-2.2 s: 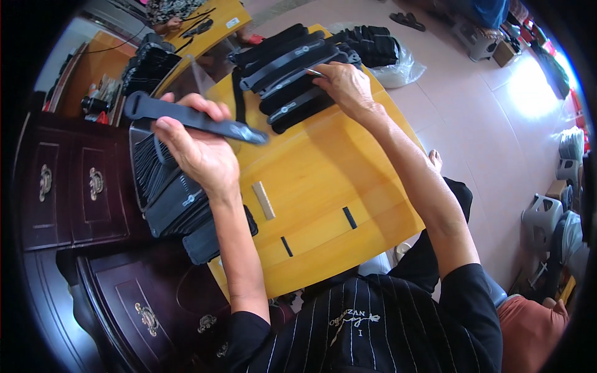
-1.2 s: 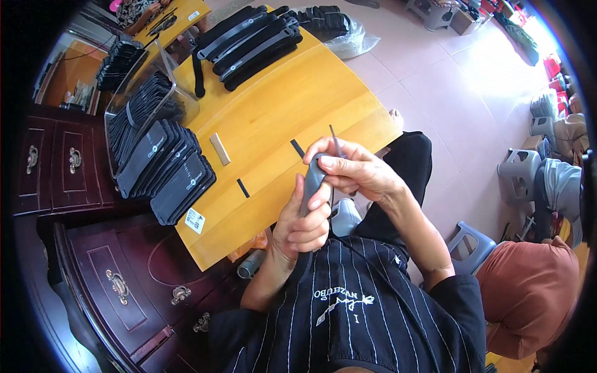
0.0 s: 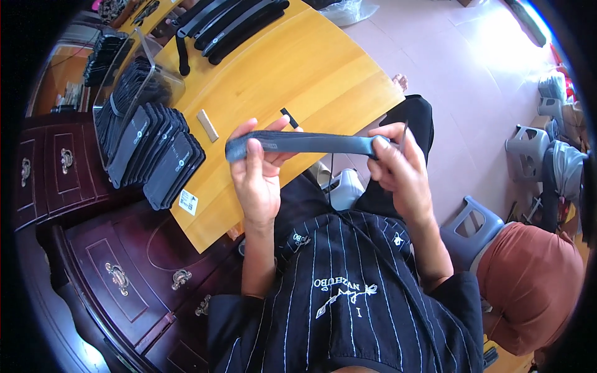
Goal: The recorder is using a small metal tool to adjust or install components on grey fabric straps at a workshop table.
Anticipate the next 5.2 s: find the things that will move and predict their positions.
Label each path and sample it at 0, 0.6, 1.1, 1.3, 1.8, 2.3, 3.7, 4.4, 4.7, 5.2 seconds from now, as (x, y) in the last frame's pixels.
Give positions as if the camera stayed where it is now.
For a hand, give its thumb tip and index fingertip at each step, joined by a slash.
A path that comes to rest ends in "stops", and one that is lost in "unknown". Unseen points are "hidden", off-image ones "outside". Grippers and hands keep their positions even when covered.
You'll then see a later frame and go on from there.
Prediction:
stack of grey fabric straps: (306, 143) (292, 162) (301, 152) (298, 147) (268, 146) (261, 159) (284, 183) (286, 187) (298, 188) (300, 192)
small metal tool: (403, 140) (387, 154) (387, 137) (382, 130) (333, 145) (330, 147) (337, 161) (335, 149) (333, 148) (335, 137)
left hand: (244, 140)/(261, 123) (334, 168)/(322, 136) (352, 159)/(334, 134) (346, 153)/(328, 131) (316, 141)/(296, 124) (313, 144)/(288, 132) (319, 155)/(295, 146) (313, 155)/(297, 145) (307, 145)/(303, 132) (316, 147)/(297, 140)
right hand: (379, 143)/(374, 137) (369, 154)/(360, 155) (374, 134)/(360, 139) (369, 129)/(356, 134) (341, 155)/(341, 148) (338, 157)/(335, 148) (345, 161)/(335, 159) (339, 156)/(338, 145) (342, 153)/(336, 152) (344, 144)/(344, 135)

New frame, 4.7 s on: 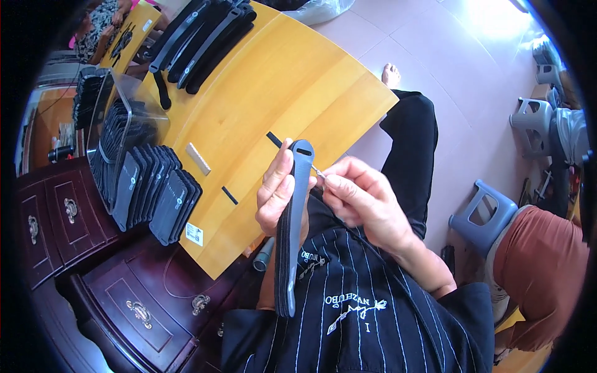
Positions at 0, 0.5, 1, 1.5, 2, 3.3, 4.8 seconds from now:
stack of grey fabric straps: (292, 224) (295, 225) (266, 210) (259, 165) (269, 161) (268, 161) (217, 181)
small metal tool: (323, 175) (323, 164) (323, 153) (326, 147) (330, 136) outside (277, 91)
grey fabric strap: hidden hidden hidden hidden (328, 150) outside (253, 48)
left hand: (297, 175)/(288, 165) (307, 173)/(284, 174) (304, 174)/(281, 171) (310, 160)/(295, 141) (341, 174)/(330, 160) (262, 189)/(289, 211) (255, 197)/(259, 170)
right hand: (333, 180)/(327, 179) (334, 170)/(333, 159) (333, 163)/(335, 149) (340, 169)/(333, 148) (345, 140)/(342, 130) outside (284, 100)/(294, 89)

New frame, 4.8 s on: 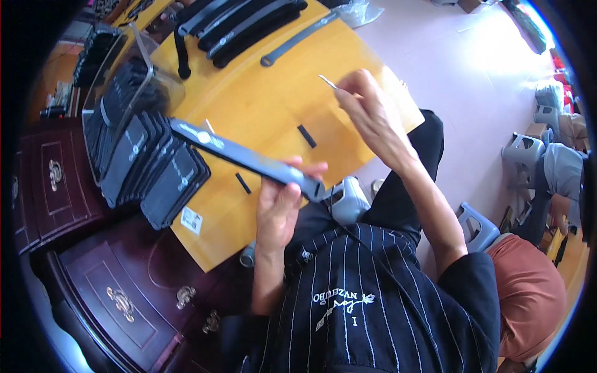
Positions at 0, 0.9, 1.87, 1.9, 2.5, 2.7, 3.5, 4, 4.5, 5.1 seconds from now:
stack of grey fabric straps: (250, 160) (299, 188) (313, 219) (313, 219) (335, 204) (333, 204) (275, 203) (279, 160) (306, 155) (336, 153)
small metal tool: (332, 85) (366, 186) (360, 168) (358, 168) (352, 150) (349, 142) (343, 153) (363, 161) (365, 166) (401, 116)
left hand: (292, 185)/(296, 158) (348, 182)/(329, 157) (344, 171)/(331, 153) (340, 169)/(329, 152) (345, 154)/(339, 150) (344, 156)/(338, 151) (321, 178)/(301, 162) (360, 169)/(346, 149) (355, 175)/(359, 164) (369, 200)/(373, 205)
right hand: (339, 95)/(347, 88) (376, 195)/(374, 184) (370, 179)/(368, 171) (368, 178)/(367, 172) (362, 151)/(348, 158) (356, 153)/(357, 146) (353, 152)/(344, 130) (377, 175)/(371, 159) (383, 169)/(380, 155) (380, 136)/(382, 141)

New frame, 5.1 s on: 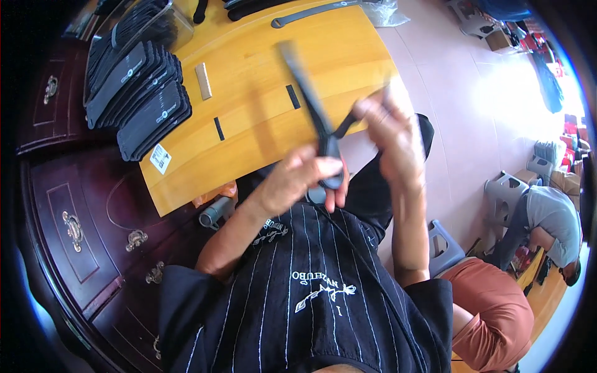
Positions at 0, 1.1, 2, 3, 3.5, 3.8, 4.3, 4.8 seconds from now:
stack of grey fabric straps: (313, 110) (269, 95) (236, 102) (247, 125) (245, 144) (280, 178) (287, 164) (265, 152)
small metal tool: (386, 91) (355, 22) (297, 27) (315, 141) (317, 134) (319, 127) (313, 112) (319, 108)
grey fabric strap: (345, 125) hidden (339, 25) stops
left hand: (336, 162)/(340, 172) (251, 135)/(286, 140) (254, 140)/(272, 131) (293, 132)/(279, 108) (293, 132)/(274, 109) (308, 128)/(293, 111) (306, 121)/(304, 105) (308, 125)/(294, 112)
right hand: (361, 105)/(362, 112) (358, 26)/(368, 27) (286, 33)/(305, 34) (325, 155)/(324, 142) (326, 149)/(325, 136) (328, 139)/(325, 128) (319, 123)/(312, 123) (330, 114)/(330, 109)

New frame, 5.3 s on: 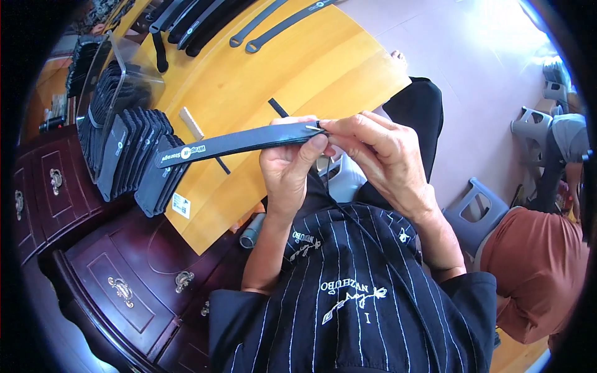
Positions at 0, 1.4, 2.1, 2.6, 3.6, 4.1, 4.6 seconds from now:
stack of grey fabric straps: (243, 142) (331, 143) (245, 123) (232, 129) (227, 165) (242, 174) (252, 179)
small metal tool: (319, 130) hidden (310, 36) (301, 45) (306, 162) (309, 159) (326, 168)
grey fabric strap: hidden (391, 28) (340, 20) (322, 33) (308, 37) stops
left hand: (322, 140)/(312, 122) (309, 183)/(322, 216) (240, 160)/(281, 154) (240, 164)/(279, 154) (276, 157)/(269, 125) (279, 160)/(267, 133) (286, 157)/(270, 136)
right hand: (339, 143)/(336, 128) (397, 8)/(401, 16) (321, 43)/(324, 36) (302, 56)/(307, 42) (319, 174)/(316, 164) (324, 167)/(312, 166) (337, 157)/(314, 166)

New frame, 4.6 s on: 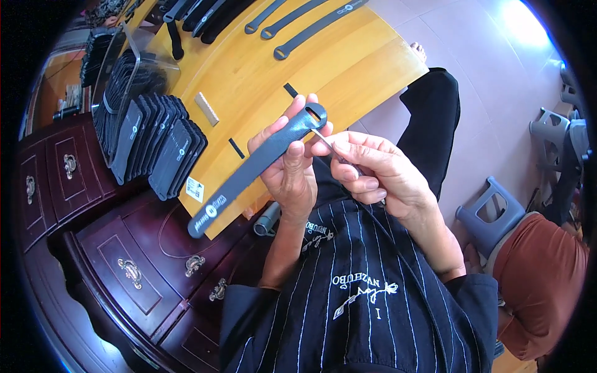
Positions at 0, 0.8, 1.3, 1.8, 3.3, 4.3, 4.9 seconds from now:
stack of grey fabric straps: (261, 160) (289, 189) (303, 193) (268, 116) (300, 112) (262, 157) (265, 127)
small metal tool: (336, 152) (333, 133) (340, 117) (343, 113) (355, 155) (532, 44) (364, 40)
grey fabric strap: hidden hidden hidden hidden hidden (499, 29) (386, 25)
left hand: (295, 140)/(281, 119) (318, 148)/(293, 133) (333, 142)/(318, 130) (313, 115)/(317, 92) (329, 155)/(360, 168) (293, 213)/(316, 212) (262, 172)/(298, 166)
right hand: (347, 141)/(324, 149) (346, 137)/(328, 140) (342, 131)/(347, 113) (362, 132)/(357, 112) (339, 179)/(359, 169) (520, 37)/(517, 44) (364, 44)/(376, 49)

